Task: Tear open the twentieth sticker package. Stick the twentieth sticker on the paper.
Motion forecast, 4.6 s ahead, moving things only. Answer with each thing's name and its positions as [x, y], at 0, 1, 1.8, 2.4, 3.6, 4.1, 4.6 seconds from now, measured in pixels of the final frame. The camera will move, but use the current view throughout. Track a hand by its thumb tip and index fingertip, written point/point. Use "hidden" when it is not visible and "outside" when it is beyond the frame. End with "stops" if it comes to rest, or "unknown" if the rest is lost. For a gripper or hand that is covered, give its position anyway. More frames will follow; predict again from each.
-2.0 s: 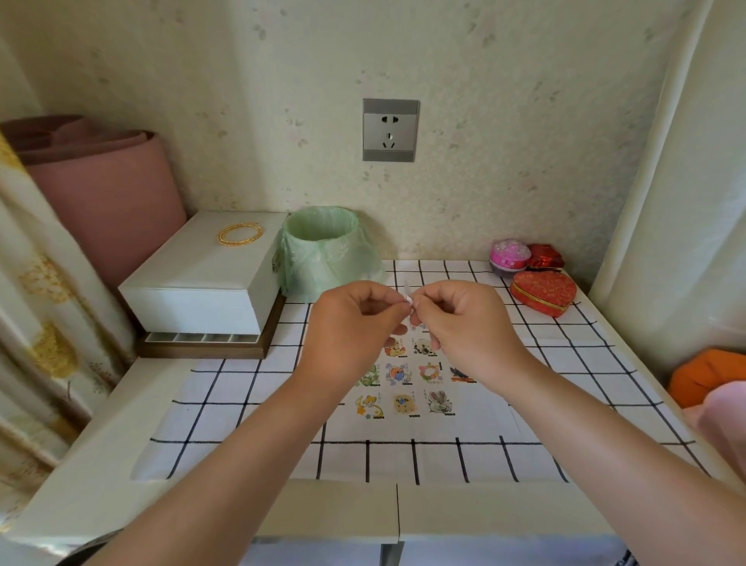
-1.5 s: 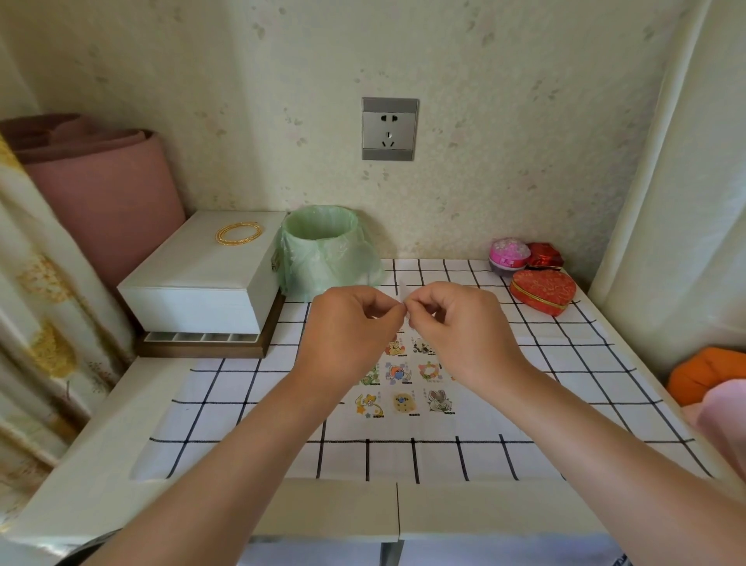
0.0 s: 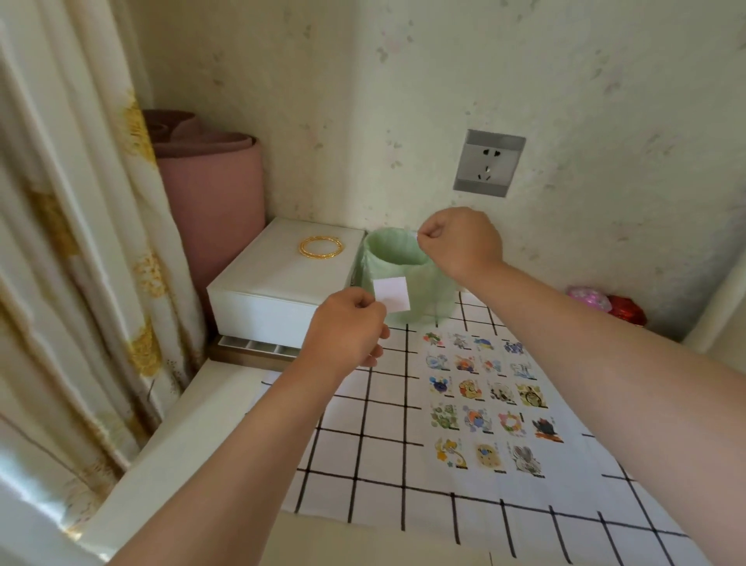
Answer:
square sticker with pink cartoon: [392, 294] hidden [567, 400] [574, 460] [561, 466] [568, 468] hidden
left hand: [371, 311]/[384, 314] [504, 366]/[511, 380] [549, 386]/[544, 384] [544, 472]/[530, 426] [544, 472]/[557, 446] [555, 498]/[548, 481] [572, 521]/[556, 460]
right hand: [426, 239]/[418, 241] [509, 362]/[511, 361] [578, 394]/[574, 392] [581, 454]/[582, 450] [552, 458]/[560, 457] [584, 508]/[584, 497] [614, 530]/[570, 483]

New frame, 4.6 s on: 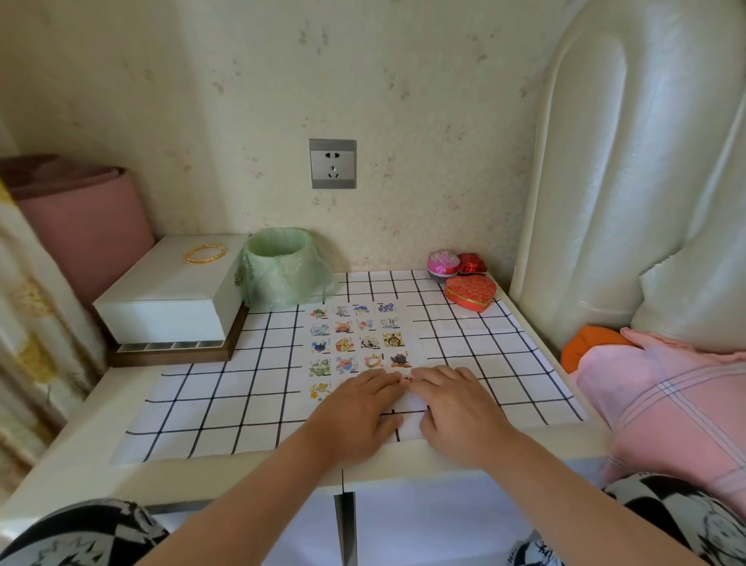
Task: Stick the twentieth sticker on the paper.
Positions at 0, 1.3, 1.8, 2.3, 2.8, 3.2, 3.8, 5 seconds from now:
left hand: [400, 413]/[402, 379] [405, 380]/[402, 374] [373, 387]/[364, 350] [366, 401]/[363, 358] [365, 405]/[355, 358] [351, 361]/[347, 332] [338, 348]/[329, 322] [329, 327]/[322, 303]
right hand: [430, 412]/[413, 393] [415, 365]/[412, 368] [387, 388]/[384, 384] [394, 387]/[399, 395] [377, 389]/[396, 347] [354, 362]/[355, 330] [369, 355]/[384, 326] [345, 320]/[358, 295]

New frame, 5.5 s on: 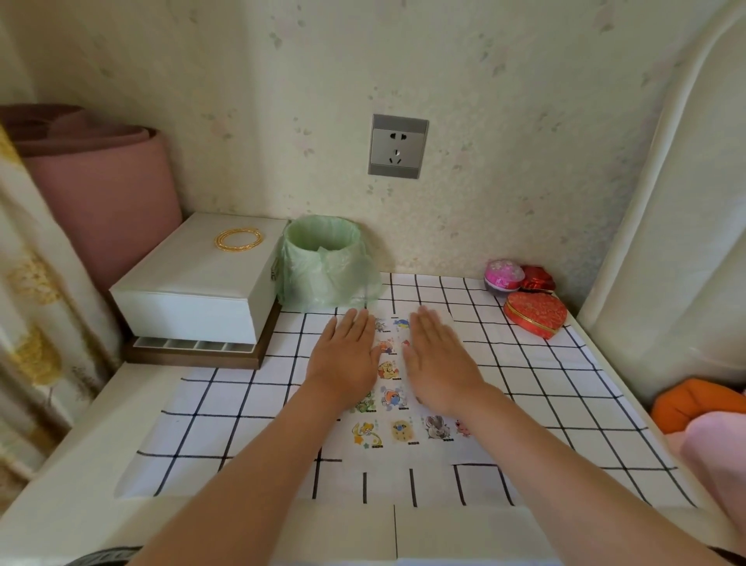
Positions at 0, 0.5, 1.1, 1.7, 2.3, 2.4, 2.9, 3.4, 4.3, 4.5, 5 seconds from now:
left hand: [377, 342]/[369, 311] [373, 345]/[376, 325] [390, 406]/[405, 380] [373, 417]/[372, 409] [373, 443]/[380, 416] [373, 448]/[381, 412] [372, 455]/[384, 407] [382, 443]/[381, 411] [421, 439]/[417, 421] [420, 439]/[416, 421] [446, 422]/[453, 396]
right hand: [407, 343]/[415, 311] [419, 367]/[420, 333] [427, 390]/[415, 371] [420, 409]/[408, 400] [426, 428]/[419, 426] [428, 440]/[420, 434] [428, 447]/[420, 430] [442, 447]/[436, 428] [449, 443]/[447, 425] [454, 443]/[451, 432] [490, 418]/[484, 422]

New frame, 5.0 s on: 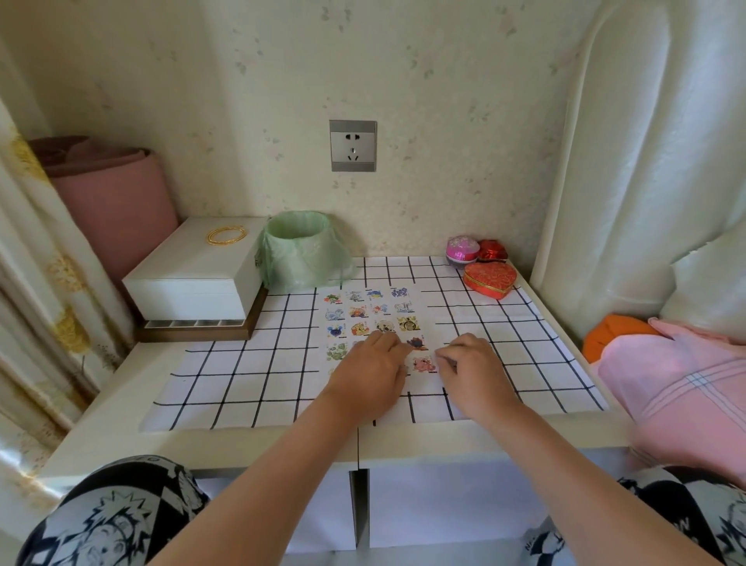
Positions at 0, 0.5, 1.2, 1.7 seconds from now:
left hand: [401, 363]/[409, 345] [410, 369]/[415, 360] [393, 354]/[399, 334] [371, 352]/[367, 320]
right hand: [442, 362]/[439, 366] [426, 348]/[433, 348] [433, 338]/[437, 347] [383, 360]/[395, 325]

